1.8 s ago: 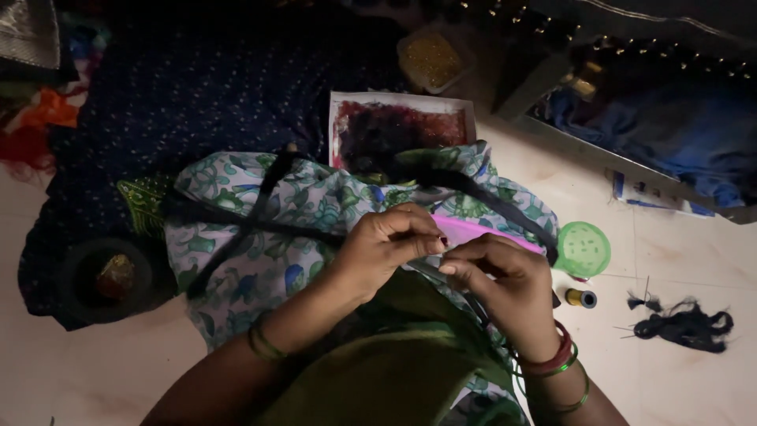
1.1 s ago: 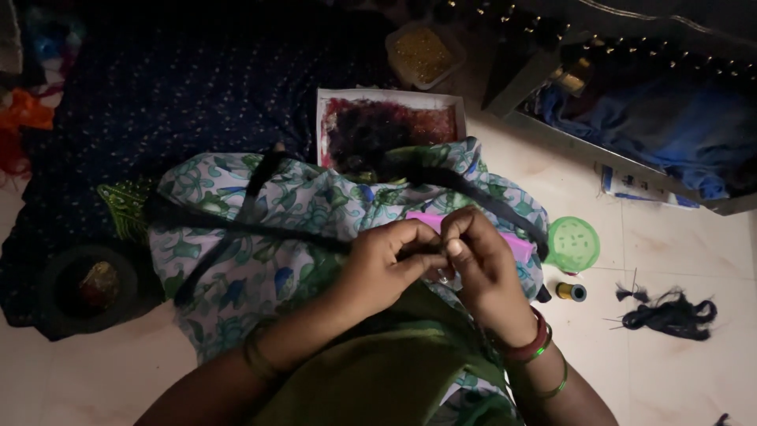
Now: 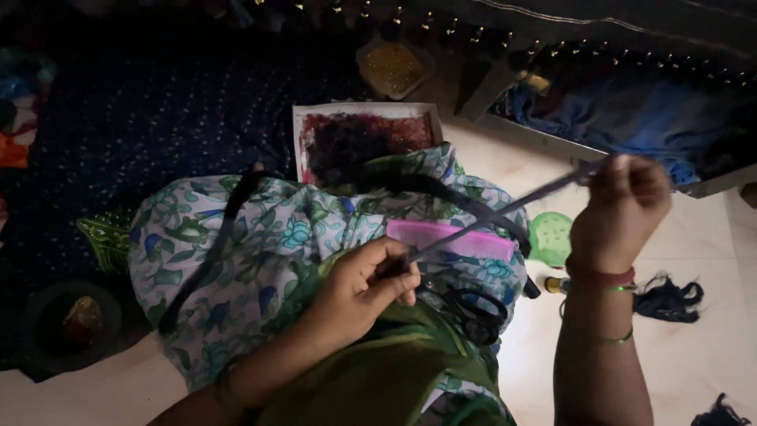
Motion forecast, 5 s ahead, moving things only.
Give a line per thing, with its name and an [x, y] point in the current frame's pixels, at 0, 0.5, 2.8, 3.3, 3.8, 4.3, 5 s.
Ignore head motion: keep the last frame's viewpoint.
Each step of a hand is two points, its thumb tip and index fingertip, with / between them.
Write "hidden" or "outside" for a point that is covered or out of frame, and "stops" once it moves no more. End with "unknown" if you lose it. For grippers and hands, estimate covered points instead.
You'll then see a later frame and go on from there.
black thread bundle: [455, 234] [398, 206] outside [646, 335] hidden hidden [646, 335]
black thread bundle: [218, 246] [218, 246] [218, 246] [218, 246] [197, 251] [249, 251] [240, 236]
left hand: [414, 280]/[413, 271] [411, 157]/[430, 162] [349, 259]/[355, 268] [140, 212]/[146, 219] [218, 273]/[190, 278] [254, 268]/[250, 285] [227, 243]/[202, 216]
right hand: [619, 155]/[614, 164] [407, 208]/[403, 210] [751, 350]/[735, 360] [608, 320]/[617, 314] [517, 223]/[515, 206] [285, 269]/[274, 262] [349, 223]/[350, 232]

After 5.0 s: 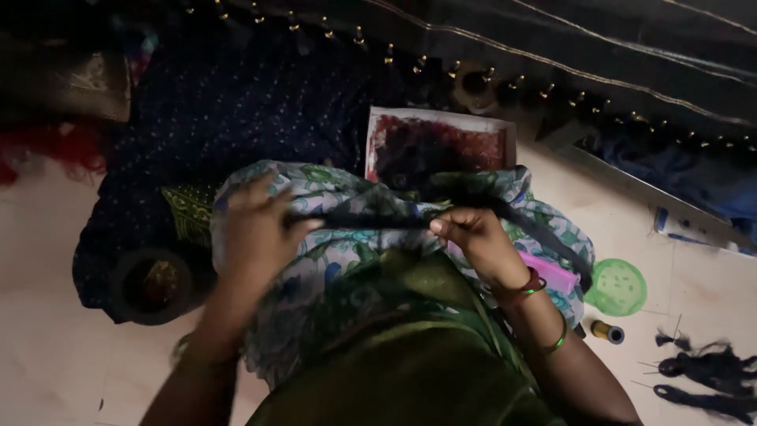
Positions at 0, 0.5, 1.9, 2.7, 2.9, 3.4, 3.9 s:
black thread bundle: [337, 220] [332, 233] [316, 246] [311, 249] [327, 252] [344, 248] [354, 245]
black-handled scissors: hidden hidden [532, 341] [502, 291] [512, 333] [494, 305] [494, 305]
left hand: [320, 224]/[302, 195] [453, 255]/[453, 246] [461, 193]/[460, 194] [458, 197]/[455, 195] [460, 193]/[453, 188] [473, 207]/[467, 204] [478, 216]/[476, 211]
right hand: [434, 225]/[431, 235] [461, 245]/[459, 254] [536, 392]/[535, 376] [499, 353]/[508, 347] [527, 362]/[519, 342] [589, 277]/[592, 275] [581, 281]/[581, 279]

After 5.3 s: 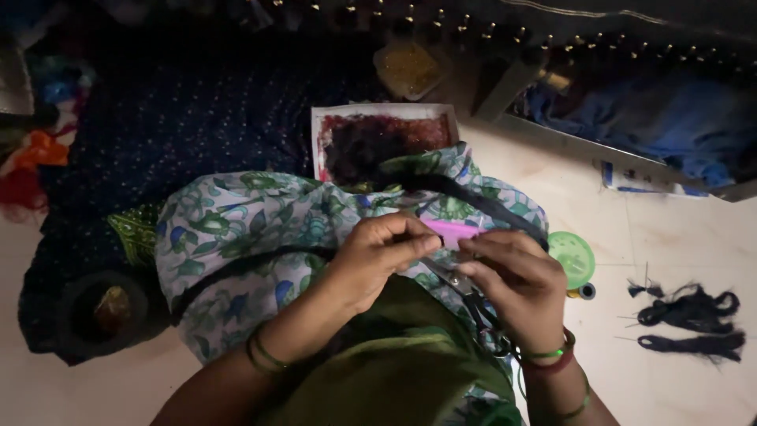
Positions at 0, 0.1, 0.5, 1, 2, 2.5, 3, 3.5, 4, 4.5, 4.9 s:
black thread bundle: [290, 251] [294, 251] [294, 252] [289, 255] [299, 250] [298, 249] [295, 253] [341, 262] [463, 257] [451, 240] [399, 246]
left hand: [429, 245]/[431, 244] [433, 250]/[434, 251] [438, 250]/[440, 237] [427, 238]/[431, 233] [429, 241]/[432, 239] [433, 263]/[432, 259] [435, 259]/[436, 248] [438, 265]/[440, 256] [448, 288]/[450, 280] [382, 274]/[394, 272] [383, 246]/[377, 245]
right hand: [465, 269]/[463, 246] [451, 267]/[455, 236] [454, 245]/[458, 240] [452, 262]/[451, 246] [440, 258]/[445, 247] [450, 259]/[448, 245] [456, 240]/[448, 238] [478, 231]/[482, 227] [590, 187]/[595, 188] [590, 204]/[587, 195] [411, 265]/[403, 232]

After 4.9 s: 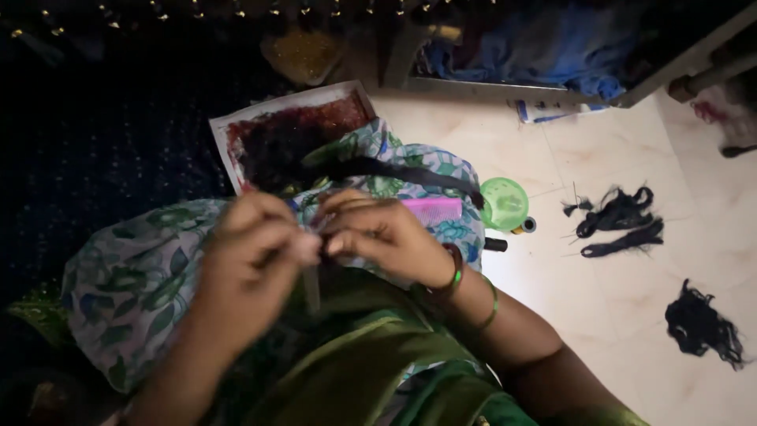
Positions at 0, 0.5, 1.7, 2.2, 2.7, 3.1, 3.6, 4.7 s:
black thread bundle: [317, 240] [188, 226] [455, 233] [750, 212] [630, 239] [625, 235] [618, 230] [632, 263]
black thread bundle: [400, 173] [400, 173] [400, 173] [400, 173] [400, 173] [400, 173] [400, 173] [372, 181]
left hand: [298, 246]/[293, 246] [115, 251]/[160, 257] [335, 273]/[319, 297] [259, 204]/[263, 203] [273, 217]/[272, 210] [278, 225]/[274, 215] [281, 224]/[277, 213] [392, 228]/[399, 139]
right hand: [334, 256]/[320, 225] [360, 221]/[360, 231] [702, 143]/[686, 122] outside [568, 245]/[572, 243] [565, 243]/[564, 237] [607, 225]/[608, 218] [392, 184]/[396, 164]

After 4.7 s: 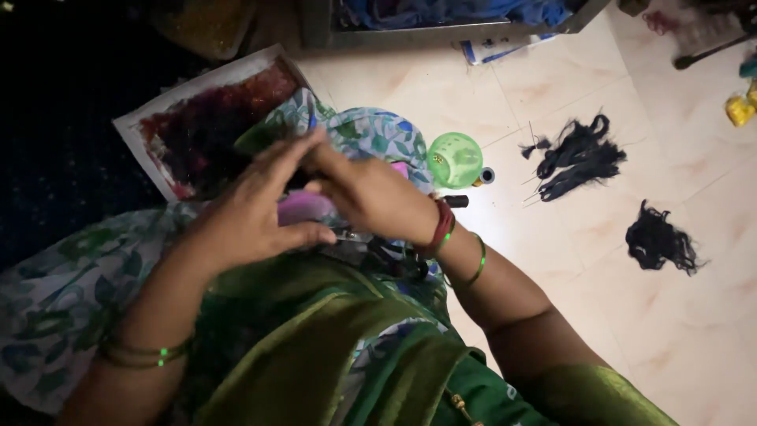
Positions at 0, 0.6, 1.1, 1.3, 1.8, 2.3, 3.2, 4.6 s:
black thread bundle: [302, 180] [262, 178] [216, 182] [237, 174] [250, 176] [252, 200] [238, 206] [246, 182]
left hand: [329, 232]/[314, 132] [249, 161]/[236, 164] [196, 170]/[180, 153] [198, 183]/[184, 170] [223, 199]/[219, 182] [276, 211]/[273, 213] [200, 220]/[194, 210] [190, 193]/[209, 207]
right hand: [322, 181]/[322, 157] [326, 181]/[314, 157] [261, 175]/[250, 160] [291, 154]/[287, 151] [378, 146]/[375, 149] [296, 218]/[269, 170] [380, 167]/[375, 174] [334, 135]/[330, 129]

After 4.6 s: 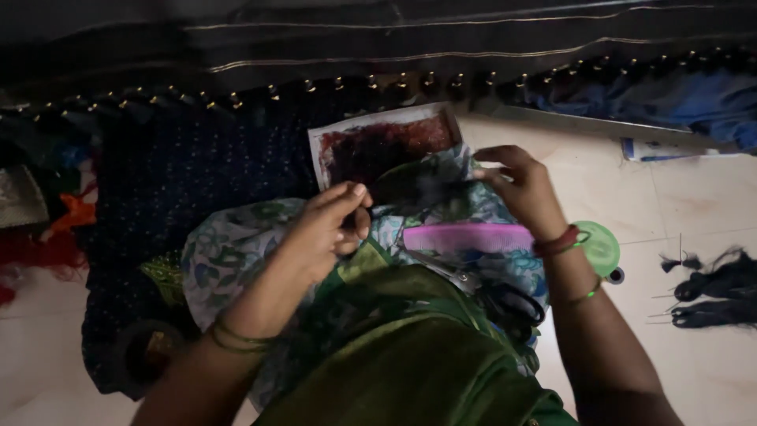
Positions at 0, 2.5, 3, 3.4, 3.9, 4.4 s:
black thread bundle: [396, 192] [576, 151] [509, 159] [439, 168] [339, 179] [235, 318]
left hand: [357, 188]/[365, 202] [124, 181]/[135, 183] [15, 207]/[36, 179] [221, 153]/[230, 152] [198, 217]/[204, 213] unknown

